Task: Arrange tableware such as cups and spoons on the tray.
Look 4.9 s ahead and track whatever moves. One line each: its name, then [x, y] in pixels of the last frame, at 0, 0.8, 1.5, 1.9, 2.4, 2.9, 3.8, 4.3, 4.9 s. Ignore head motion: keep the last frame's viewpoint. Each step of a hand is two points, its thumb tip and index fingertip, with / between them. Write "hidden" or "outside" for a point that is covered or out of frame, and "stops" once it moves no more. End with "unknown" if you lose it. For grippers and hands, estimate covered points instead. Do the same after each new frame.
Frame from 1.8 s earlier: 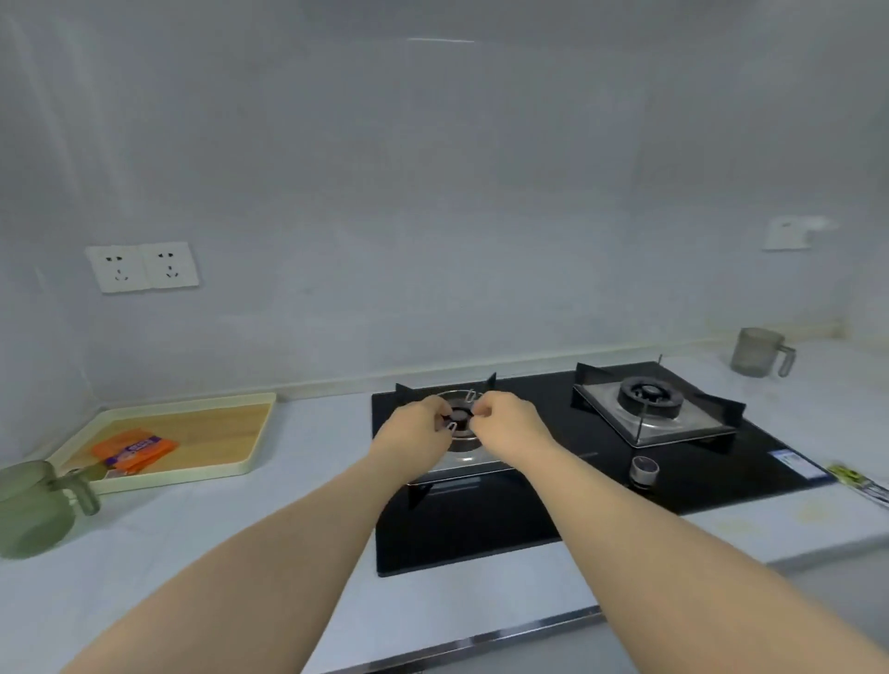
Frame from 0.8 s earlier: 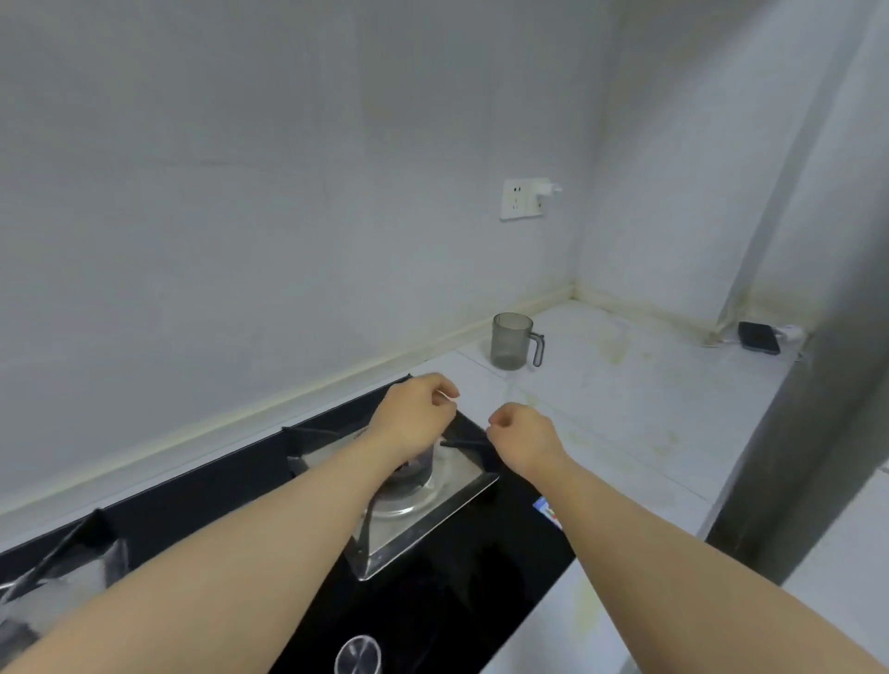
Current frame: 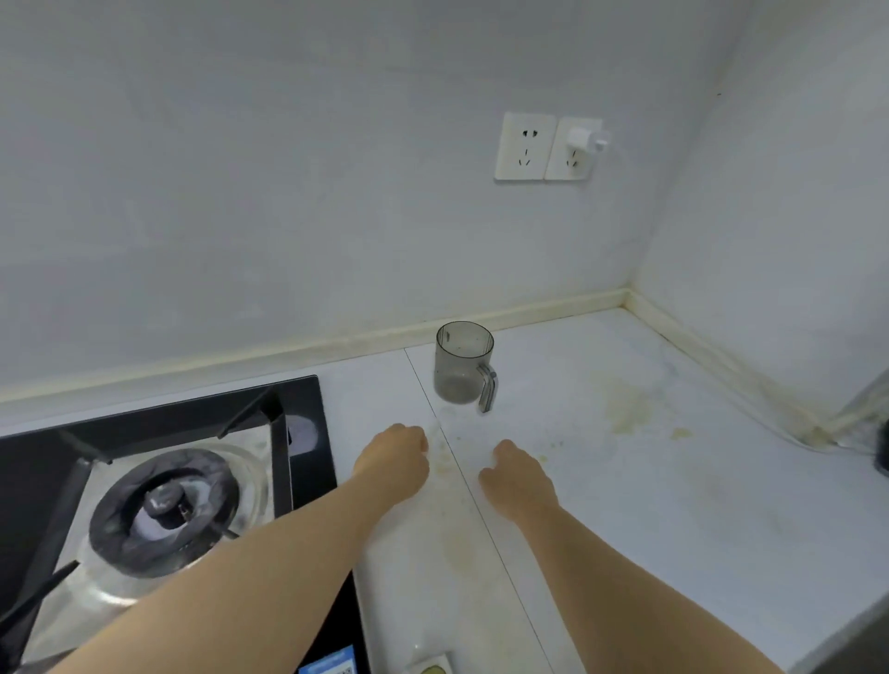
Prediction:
clear plastic spoon: hidden hidden [243, 413] outside hidden hidden hidden hidden hidden
left hand: [407, 446]/[420, 439] [408, 447]/[407, 453] [216, 423]/[238, 420] outside unknown
right hand: [498, 470]/[493, 464] [494, 444]/[488, 438] [314, 431]/[308, 430] outside unknown

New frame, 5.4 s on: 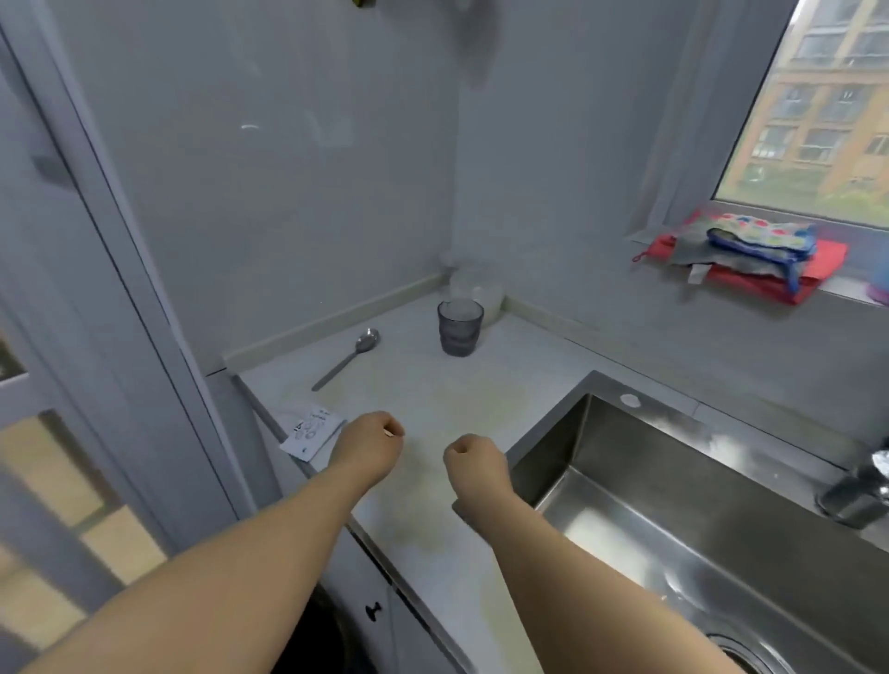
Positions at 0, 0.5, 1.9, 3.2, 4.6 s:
metal spoon: [347, 359] [356, 339] [398, 340] hidden hidden
left hand: [390, 432]/[402, 433] [345, 356]/[349, 369] [395, 350]/[384, 349] unknown
right hand: [458, 454]/[448, 460] [438, 392]/[432, 398] [437, 364]/[432, 362] unknown

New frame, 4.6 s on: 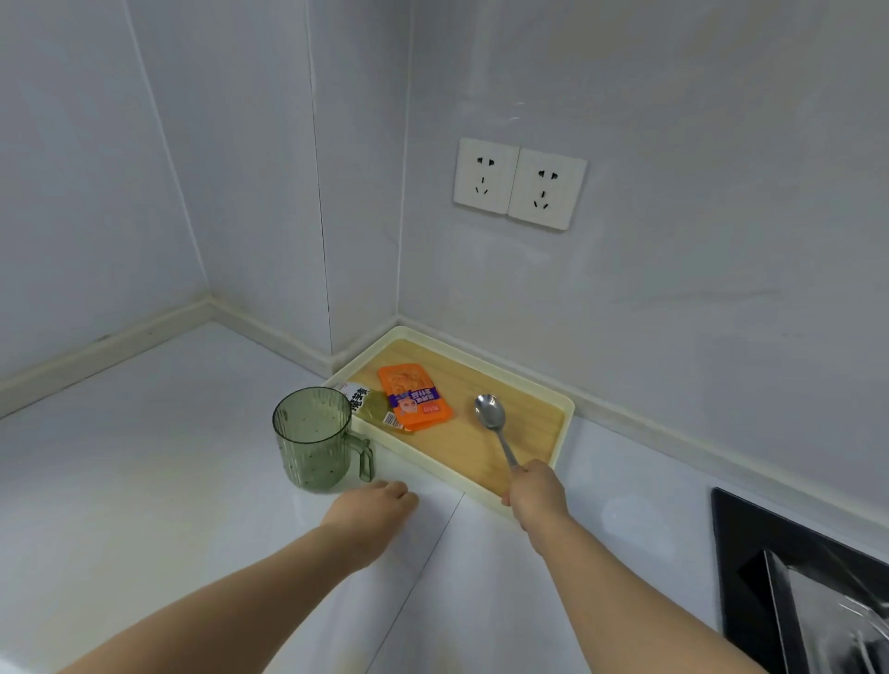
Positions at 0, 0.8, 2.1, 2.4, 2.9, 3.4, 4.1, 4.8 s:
metal spoon: [501, 438] [535, 453] [543, 445] stops
clear plastic spoon: hidden hidden [399, 514] [423, 528] [425, 520] [490, 462] [493, 458] hidden
left hand: [375, 507]/[407, 491] [339, 569]/[370, 536] [346, 496]/[367, 486] [360, 498]/[381, 493] [383, 482]/[401, 481] [418, 441]/[432, 440] [440, 434]/[454, 437] [553, 452]/[567, 461]
right hand: [521, 470]/[511, 472] [537, 481]/[531, 478] [413, 526]/[413, 515] [435, 538]/[427, 527] [453, 531]/[452, 507] [479, 466]/[480, 470] [517, 466]/[506, 472] [623, 496]/[616, 502]

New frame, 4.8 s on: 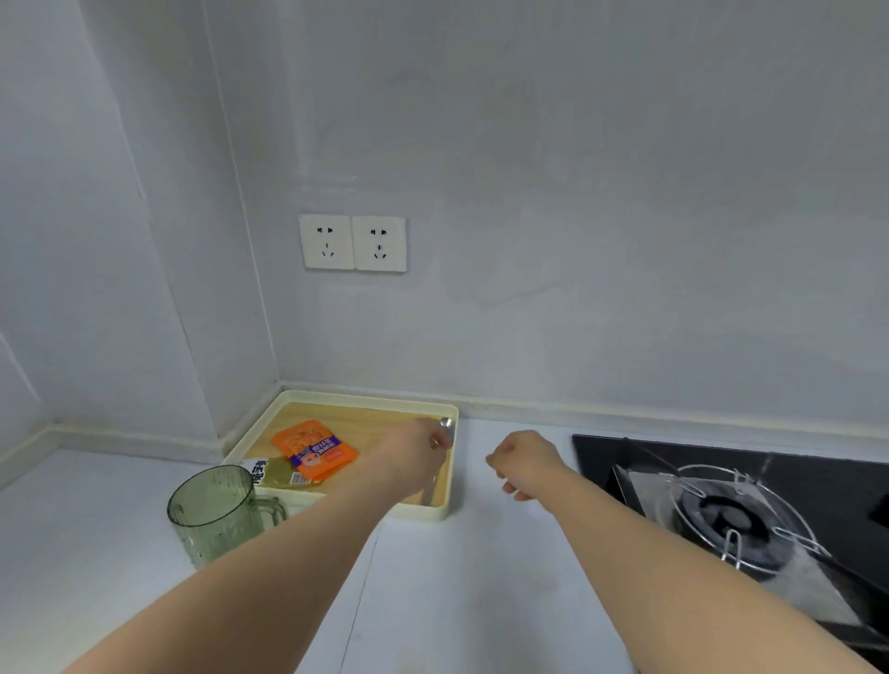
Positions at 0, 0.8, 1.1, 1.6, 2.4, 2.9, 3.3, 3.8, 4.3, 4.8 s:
gray ribbed mug: hidden outside outside outside outside outside outside outside outside [785, 669]
left hand: [436, 442]/[450, 446] outside outside outside outside outside outside outside outside outside
right hand: [496, 457]/[495, 465] outside outside outside outside outside outside outside outside [849, 673]/outside

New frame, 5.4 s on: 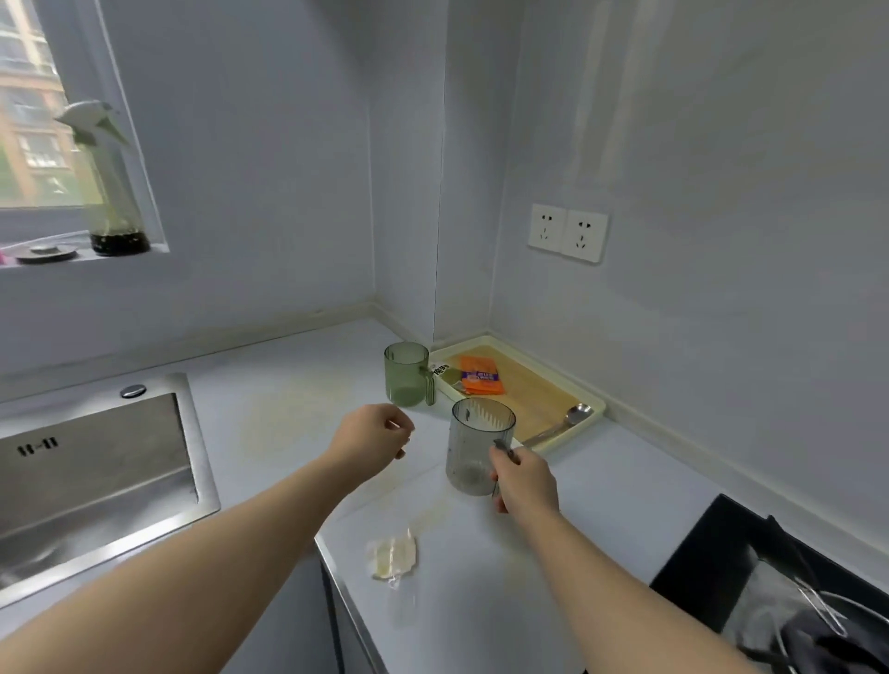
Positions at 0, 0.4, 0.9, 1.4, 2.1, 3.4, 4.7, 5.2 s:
gray ribbed mug: [479, 446] [469, 415] [459, 406] [456, 398] [445, 390] [439, 405] [547, 366] [542, 371]
green ribbed mug: [407, 374] [407, 374] [415, 373] [413, 385] [410, 390] [427, 378] [514, 345] [514, 349]
left hand: [395, 426]/[411, 431] [387, 384]/[396, 377] [411, 374]/[413, 354] [405, 360]/[398, 368] [442, 371]/[438, 380] [425, 367]/[420, 375] [508, 324]/[509, 331] [508, 334]/[513, 341]
right hand: [498, 444]/[497, 466] [476, 412]/[473, 426] [461, 415]/[455, 423] [455, 406]/[449, 410] [450, 375]/[449, 398] [454, 378]/[455, 386] [568, 346]/[563, 349] [563, 348]/[555, 351]

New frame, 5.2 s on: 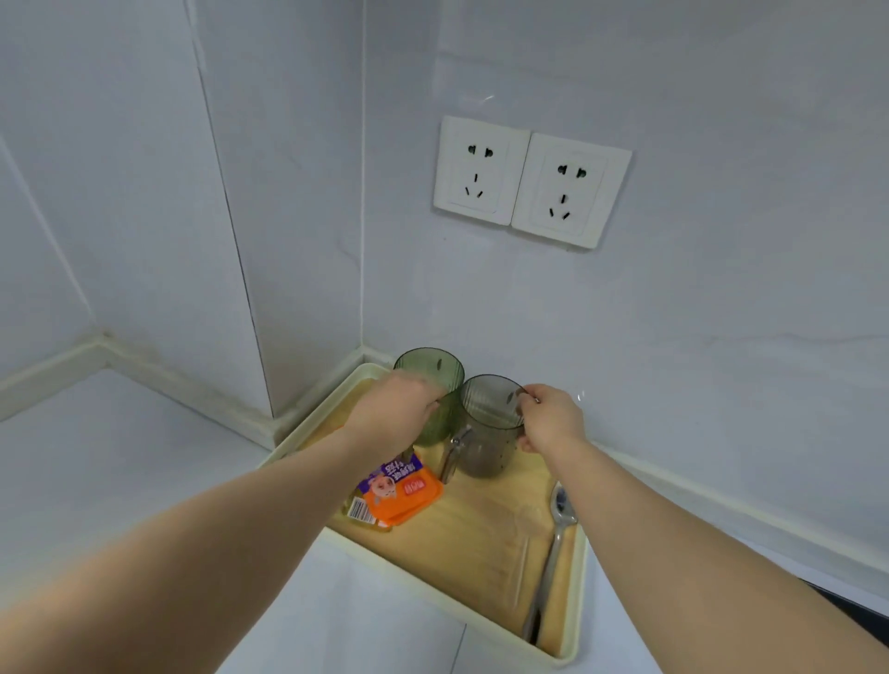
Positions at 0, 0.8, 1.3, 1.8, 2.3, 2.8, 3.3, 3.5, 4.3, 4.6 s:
gray ribbed mug: [488, 425] [439, 397] [434, 400] [434, 400] [434, 400] [434, 400] [434, 400] [434, 400] hidden hidden
green ribbed mug: [429, 392] [379, 369] [374, 379] [374, 379] [374, 379] [374, 379] [374, 379] [374, 379] hidden hidden
orange snack packet: [397, 485] [397, 485] [382, 477] [348, 475] [346, 480] [329, 547] [316, 596] [316, 596] hidden hidden
olive and white snack packet: [363, 510] [363, 510] [348, 517] [361, 528] [363, 534] hidden hidden hidden hidden hidden
left hand: [432, 391]/[438, 392] [373, 371]/[394, 341] [326, 459]/[334, 443] [354, 484]/[352, 453] [352, 489]/[339, 462] [296, 556]/[289, 491] unknown
right hand: [527, 394]/[508, 394] [472, 385]/[468, 397] [428, 478]/[431, 465] [377, 512]/[365, 478] [377, 492]/[376, 479] [346, 558]/[338, 548] unknown

